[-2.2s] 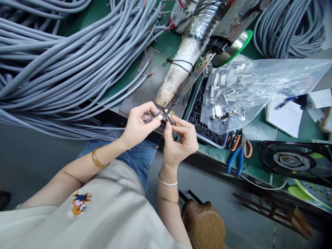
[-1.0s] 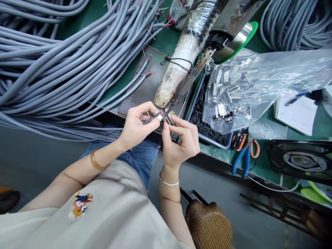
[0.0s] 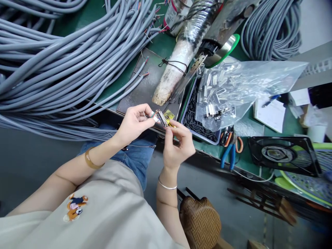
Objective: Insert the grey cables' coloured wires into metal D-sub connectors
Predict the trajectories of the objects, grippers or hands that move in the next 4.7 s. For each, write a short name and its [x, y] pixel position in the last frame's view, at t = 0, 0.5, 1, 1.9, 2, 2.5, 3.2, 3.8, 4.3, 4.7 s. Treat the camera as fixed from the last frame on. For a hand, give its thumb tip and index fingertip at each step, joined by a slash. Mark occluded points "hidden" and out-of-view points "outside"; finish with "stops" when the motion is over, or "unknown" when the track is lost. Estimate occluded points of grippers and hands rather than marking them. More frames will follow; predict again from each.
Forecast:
metal D-sub connector: [162, 118] [164, 114] [165, 114] [162, 116] [162, 115] [164, 115] [162, 116] [159, 135] [157, 140] [158, 128]
grey cable with coloured wires: [150, 118] [149, 115] [149, 116] [147, 122] [148, 121] [149, 120] [146, 122] [147, 134] [145, 139] [144, 133]
thin silver wire: hidden hidden hidden hidden hidden hidden hidden [194, 137] [181, 116] [180, 119]
left hand: [160, 121]/[151, 120] [161, 118]/[153, 117] [162, 117]/[154, 116] [161, 121]/[155, 121] [160, 119]/[155, 121] [159, 118]/[155, 119] [158, 120]/[154, 121] [155, 139]/[157, 134] [154, 144]/[158, 141] [157, 136]/[153, 132]
right hand: [167, 129]/[168, 129] [165, 122]/[165, 124] [165, 122]/[165, 123] [164, 124]/[164, 127] [163, 124]/[163, 126] [164, 121]/[164, 124] [161, 124]/[163, 127] [194, 161]/[190, 153] [158, 139]/[157, 137] [172, 140]/[170, 140]

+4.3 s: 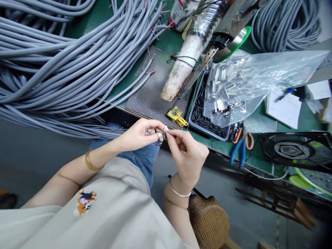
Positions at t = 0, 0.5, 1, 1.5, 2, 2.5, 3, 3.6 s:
metal D-sub connector: [166, 136] [167, 124] [169, 121] [171, 113] [175, 108] [173, 110] stops
grey cable with coloured wires: [155, 135] [154, 129] [157, 126] [156, 119] [157, 114] stops
left hand: [164, 140]/[168, 137] [167, 131]/[162, 128] [171, 130]/[161, 128] [167, 119]/[162, 118] [168, 113]/[165, 113] [168, 115]/[166, 116] [165, 113]/[165, 116] [168, 114]/[165, 114]
right hand: [168, 134]/[166, 133] [182, 135]/[179, 135] [173, 129]/[173, 131] [172, 124]/[172, 126] [173, 117]/[174, 119] [173, 120]/[174, 122] [173, 116]/[174, 118] [172, 117]/[173, 119]

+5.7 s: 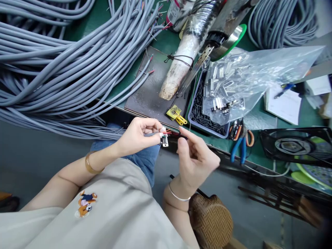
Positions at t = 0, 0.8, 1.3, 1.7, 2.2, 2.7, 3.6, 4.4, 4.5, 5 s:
metal D-sub connector: [165, 140] [170, 126] [171, 123] [169, 118] [166, 118] [166, 118] [172, 108] stops
grey cable with coloured wires: [151, 134] [154, 131] [156, 126] [155, 123] [154, 123] [154, 123] [157, 113] [155, 116] [155, 115] [155, 113]
left hand: [165, 139]/[165, 137] [168, 135]/[163, 131] [172, 127]/[161, 124] [168, 126]/[160, 122] [160, 124]/[157, 123] [166, 125]/[157, 123] [168, 110]/[162, 111] [166, 114]/[162, 115] [166, 114]/[162, 114] [165, 111]/[163, 112]
right hand: [177, 139]/[178, 130] [167, 137]/[165, 135] [201, 137]/[209, 134] [170, 128]/[171, 128] [170, 128]/[170, 130] [169, 128]/[170, 129] [173, 116]/[174, 117] [172, 118]/[173, 120] [172, 118]/[173, 119] [171, 116]/[172, 116]

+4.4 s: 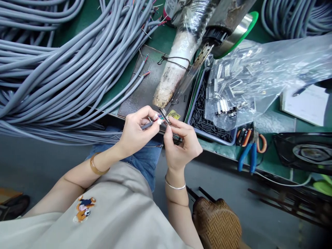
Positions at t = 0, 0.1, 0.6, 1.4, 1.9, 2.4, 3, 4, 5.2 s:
metal D-sub connector: [164, 116] [165, 116] [165, 115] [169, 138] [161, 139] [160, 133] [163, 123] [167, 115] [165, 116]
grey cable with coloured wires: [148, 125] [148, 124] [148, 121] [148, 143] [142, 147] [145, 136] [145, 129] [148, 120] [147, 122]
left hand: [159, 123]/[155, 124] [159, 122]/[155, 123] [159, 119]/[156, 121] [162, 146]/[156, 140] [152, 146]/[156, 150] [159, 140]/[154, 136] [161, 128]/[154, 127] [161, 118]/[156, 118] [160, 119]/[158, 120]
right hand: [167, 127]/[167, 130] [167, 126]/[167, 129] [165, 124]/[165, 126] [173, 137]/[176, 143] [167, 137]/[169, 143] [163, 146]/[165, 149] [165, 135]/[167, 138] [169, 124]/[170, 125] [169, 123]/[169, 125]

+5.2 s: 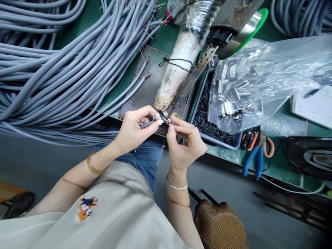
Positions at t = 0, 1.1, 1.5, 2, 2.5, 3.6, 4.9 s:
metal D-sub connector: [166, 119] [168, 144] [164, 146] [169, 220] [167, 142] [167, 142] [163, 136]
grey cable with coloured wires: [148, 124] [147, 147] [144, 151] [145, 195] [149, 142] [148, 146] [146, 141]
thin silver wire: hidden [199, 139] [197, 135] [208, 88] [204, 118] [194, 120] [194, 129]
small black sleeve: hidden hidden hidden [203, 110] [193, 144] [178, 147] hidden
left hand: [161, 122]/[159, 124] [156, 151]/[162, 149] [156, 157]/[154, 152] [157, 216]/[155, 230] [165, 148]/[159, 143] [162, 152]/[159, 146] [160, 148]/[155, 141]
right hand: [170, 126]/[170, 129] [177, 162]/[176, 152] [160, 151]/[164, 156] [202, 113]/[201, 112] [200, 145]/[199, 144] [178, 144]/[180, 139] [201, 160]/[212, 156]

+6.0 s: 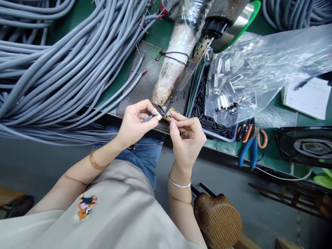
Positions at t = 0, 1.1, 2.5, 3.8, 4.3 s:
metal D-sub connector: [166, 113] [166, 110] [165, 119] [162, 112] [152, 148]
grey cable with coloured wires: [148, 118] [148, 117] [148, 120] [146, 119] [141, 151]
left hand: [163, 118]/[154, 117] [163, 118]/[155, 115] [164, 121]/[156, 119] [158, 116]/[156, 119] [147, 153]/[150, 153]
right hand: [170, 122]/[173, 127] [168, 116]/[166, 117] [169, 127]/[169, 128] [167, 121]/[166, 123] unknown

